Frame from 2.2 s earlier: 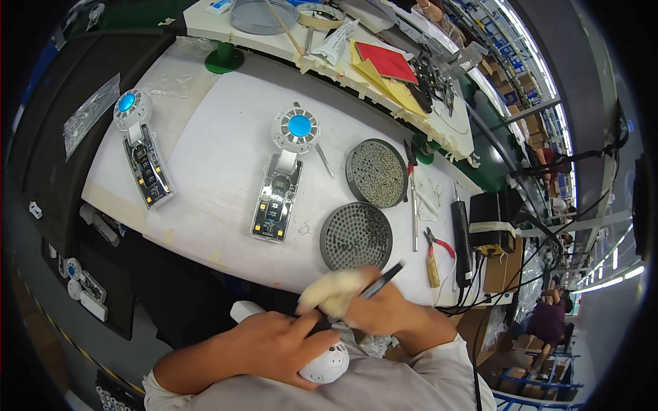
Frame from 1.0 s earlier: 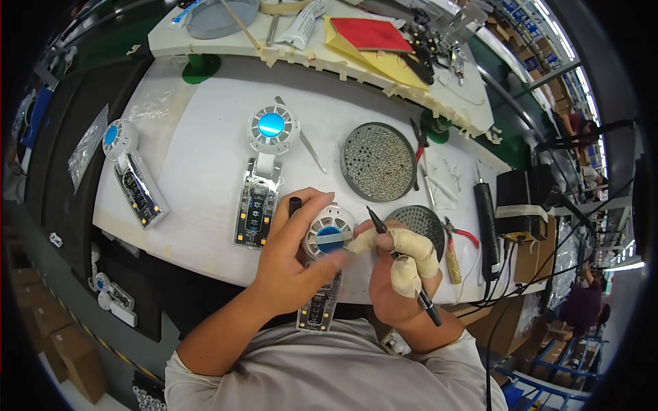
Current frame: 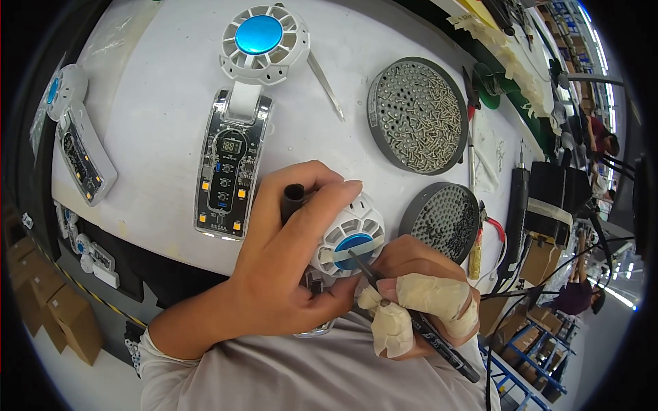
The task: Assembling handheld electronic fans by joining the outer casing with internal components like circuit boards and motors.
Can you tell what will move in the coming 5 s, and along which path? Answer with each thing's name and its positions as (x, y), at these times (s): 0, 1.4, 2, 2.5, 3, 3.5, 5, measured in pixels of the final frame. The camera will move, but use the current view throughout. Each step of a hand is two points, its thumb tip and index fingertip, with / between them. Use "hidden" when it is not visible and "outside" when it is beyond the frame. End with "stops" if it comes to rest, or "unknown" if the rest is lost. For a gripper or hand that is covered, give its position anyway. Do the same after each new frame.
white handheld fan with blue hub: (335, 262) (339, 257) (356, 238) stops
white handheld fan with blue hub: (244, 118) (244, 118) (244, 118) (237, 191) (263, 196) (263, 196) (269, 206)
black marker pen: (414, 316) (436, 313) (472, 350) (452, 49) (473, 25) (459, 21) (403, 197)
black pen cap: (293, 201) (292, 198) (171, 101) (190, 127) (210, 150) (213, 148) (217, 151)
clear plastic cover: (232, 164) (232, 164) (232, 164) (247, 245) (258, 246) (258, 243) (261, 250)
left hand: (341, 266)/(361, 184) (343, 265)/(362, 186) (250, 148)/(207, 88) (283, 225)/(256, 151) (300, 230)/(271, 156) (300, 225)/(270, 159) (300, 238)/(272, 164)
right hand: (359, 321)/(373, 290) (382, 325)/(400, 286) (437, 287)/(434, 264) (461, 14)/outside (459, 25)/outside (459, 20)/outside (296, 177)/outside

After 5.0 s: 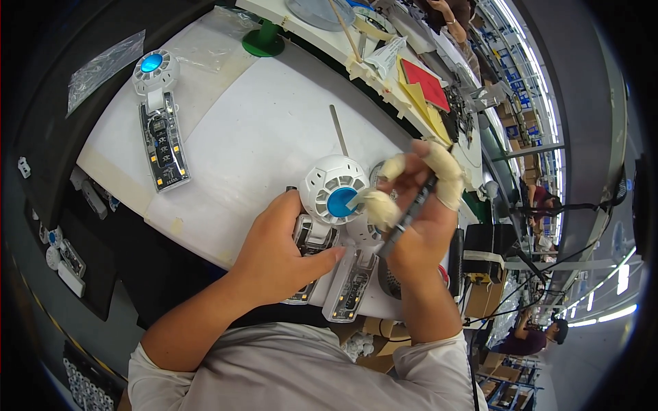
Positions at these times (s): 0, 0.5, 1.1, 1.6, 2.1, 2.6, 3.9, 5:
white handheld fan with blue hub: (321, 229) (322, 228) (321, 230) (320, 228) (319, 228) (317, 227) (317, 227) (324, 200)
black marker pen: (409, 214) (409, 265) (397, 193) (417, 276) (383, 264) (381, 274) (403, 269) (422, 112)
black pen cap: (291, 189) (292, 189) (293, 190) (289, 191) (286, 191) (286, 191) (284, 191) (128, 109)
clear plastic cover: (311, 257) (311, 255) (311, 255) (310, 257) (310, 253) (309, 254) (309, 255) (314, 230)
small strip of masking tape: (357, 200) (351, 204) (345, 209) (348, 206) (342, 207) (339, 208) (337, 206) (357, 160)
left hand: (338, 250)/(326, 205) (340, 249)/(319, 211) (342, 252)/(323, 214) (336, 254)/(318, 213) (332, 253)/(320, 207) (331, 254)/(319, 206) (334, 254)/(319, 204) (179, 119)/(140, 80)
right hand: (364, 207)/(418, 143) (366, 233)/(421, 176) (364, 202)/(414, 141) (418, 277)/(417, 223) (355, 265)/(391, 207) (344, 274)/(376, 213) (374, 270)/(408, 217) (418, 114)/(421, 89)

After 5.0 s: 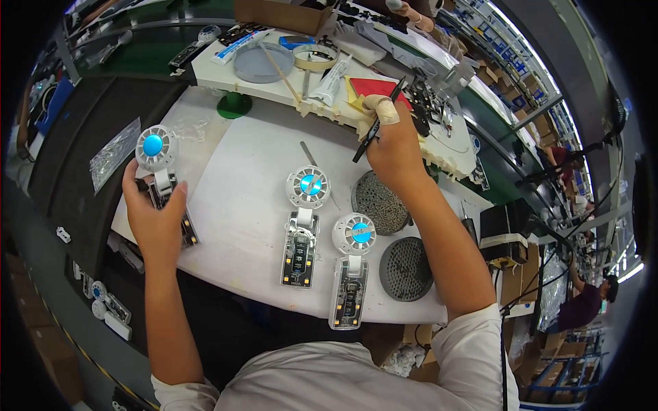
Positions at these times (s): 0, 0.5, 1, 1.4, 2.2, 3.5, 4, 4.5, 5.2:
white handheld fan with blue hub: (162, 185) (245, 228) (286, 251) (287, 259) (299, 270) hidden (299, 269) (296, 270) (304, 278)
black marker pen: (378, 121) (393, 138) (330, 237) (341, 240) (383, 294) (349, 285) (353, 282) (356, 283) (375, 284)
black pen cap: (142, 185) (220, 229) (233, 251) (233, 263) (253, 265) hidden (256, 263) (254, 262) (264, 285)
clear plastic cover: (175, 211) (248, 256) (287, 274) (284, 287) (297, 293) hidden (295, 293) (292, 294) hidden
small strip of masking tape: hidden (353, 133) (297, 237) (298, 252) (316, 259) hidden (314, 261) (312, 260) (320, 286)
left hand: (182, 186)/(146, 162) (263, 242)/(216, 197) (298, 274)/(250, 222) (304, 286)/(253, 236) (313, 293)/(271, 239) unknown
right hand: (377, 124)/(368, 102) (369, 134)/(374, 113) (304, 244)/(313, 205) (301, 250)/(329, 193) (366, 298)/(371, 262) (344, 311)/(346, 283) (349, 310)/(352, 282) (348, 311)/(350, 285) (390, 287)/(384, 268)

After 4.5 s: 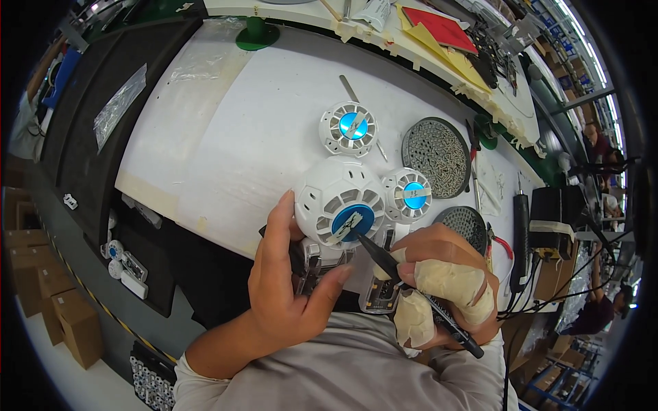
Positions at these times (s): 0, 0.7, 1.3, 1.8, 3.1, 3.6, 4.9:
white handheld fan with blue hub: (325, 238) (335, 250) (353, 302) (368, 332) (330, 361) (312, 330) (229, 239)
black marker pen: (421, 296) (451, 272) (428, 292) (410, 313) (508, 277) (511, 195) (511, 195)
black pen cap: (263, 232) (291, 249) (338, 297) (343, 326) (469, 277) (510, 220) (510, 220)
flat metal pry tool: (353, 96) (353, 96) (353, 96) (353, 96) (353, 96) (353, 96) (344, 79)
clear plastic cover: (317, 269) hidden hidden hidden hidden hidden (245, 271)
small strip of masking tape: (347, 227) (355, 263) hidden hidden hidden (316, 341) (206, 196)
left hand: (346, 268)/(288, 194) (321, 271)/(320, 229) (324, 313)/(354, 298) (333, 341)/(375, 335) (314, 368)/(326, 319) (328, 370)/(312, 335) (260, 274)/(249, 243)
right hand: (388, 306)/(398, 275) (455, 289)/(451, 258) (401, 294)/(389, 298) (374, 322)/(367, 316) (526, 255)/(503, 248) (448, 298)/(459, 253) (357, 95)/(359, 84)

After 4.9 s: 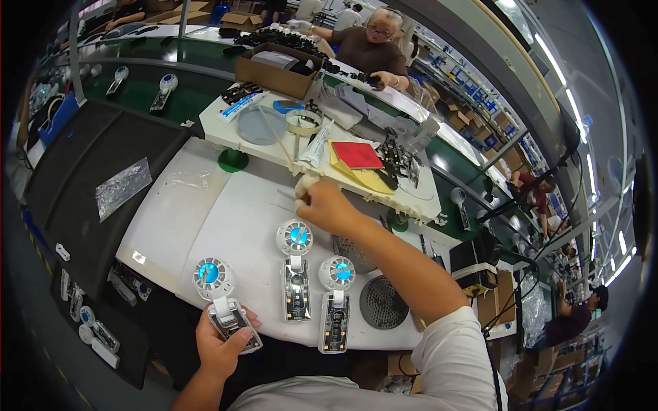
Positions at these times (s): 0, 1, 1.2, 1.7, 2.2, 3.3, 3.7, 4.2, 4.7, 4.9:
white handheld fan with blue hub: (223, 305) (266, 295) (270, 299) (279, 312) (280, 316) (277, 295) (267, 286) (231, 213) (187, 227) (188, 219)
flat metal pry tool: (295, 197) (305, 302) (306, 310) (307, 335) (305, 334) hidden hidden hidden hidden hidden
clear plastic cover: (235, 328) (275, 323) (279, 327) hidden hidden (289, 327) (274, 313) (238, 306) (251, 249) (251, 249)
small strip of masking tape: (207, 273) (266, 278) (275, 287) (300, 311) (301, 316) (288, 280) (277, 264) (232, 173) (173, 189) hidden
left hand: (248, 328)/(237, 309) (286, 330)/(273, 301) (290, 331)/(279, 300) (287, 331)/(286, 309) (286, 340)/(284, 318) (272, 299)/(279, 316) (255, 277)/(265, 307) (201, 195)/(221, 235) (190, 210)/(197, 228) (197, 210)/(178, 209)
right hand: (304, 208)/(305, 200) (334, 308)/(309, 294) (336, 312)/(307, 298) (332, 327)/(320, 307) (337, 332)/(322, 311) (301, 332)/(303, 311) (282, 323)/(282, 297) (254, 326)/(263, 305) (307, 217)/(300, 210) (326, 269)/(299, 266)

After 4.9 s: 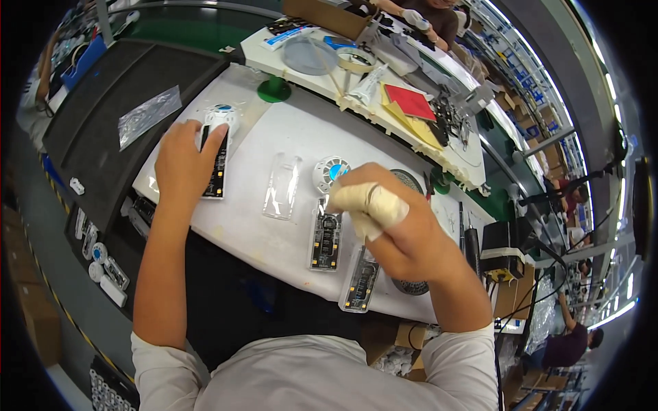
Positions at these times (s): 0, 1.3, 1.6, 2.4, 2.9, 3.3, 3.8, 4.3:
white handheld fan with blue hub: (329, 211) (329, 205) (349, 317) (357, 339) (300, 269) (335, 281) (317, 276) (302, 286)
flat metal pry tool: hidden (454, 226) (452, 225) (420, 239) hidden hidden hidden hidden
clear plastic cover: (326, 235) (332, 238) hidden hidden (307, 304) (310, 304) (314, 304) (306, 313)
small strip of masking tape: (337, 173) (329, 191) hidden hidden (277, 248) (302, 241) (330, 232) (317, 264)
left hand: (225, 139)/(204, 137) (343, 208)/(319, 154) (348, 321)/(355, 278) (360, 351)/(381, 358) (320, 270)/(295, 220) (346, 303)/(318, 230) (329, 329)/(324, 293) (322, 320)/(311, 278)
right hand: (367, 214)/(339, 203) (386, 283)/(393, 267) (391, 296)/(412, 288) (387, 308)/(406, 306) (373, 295)/(365, 267) (333, 303)/(344, 230) (370, 235)/(345, 228) (374, 307)/(354, 291)

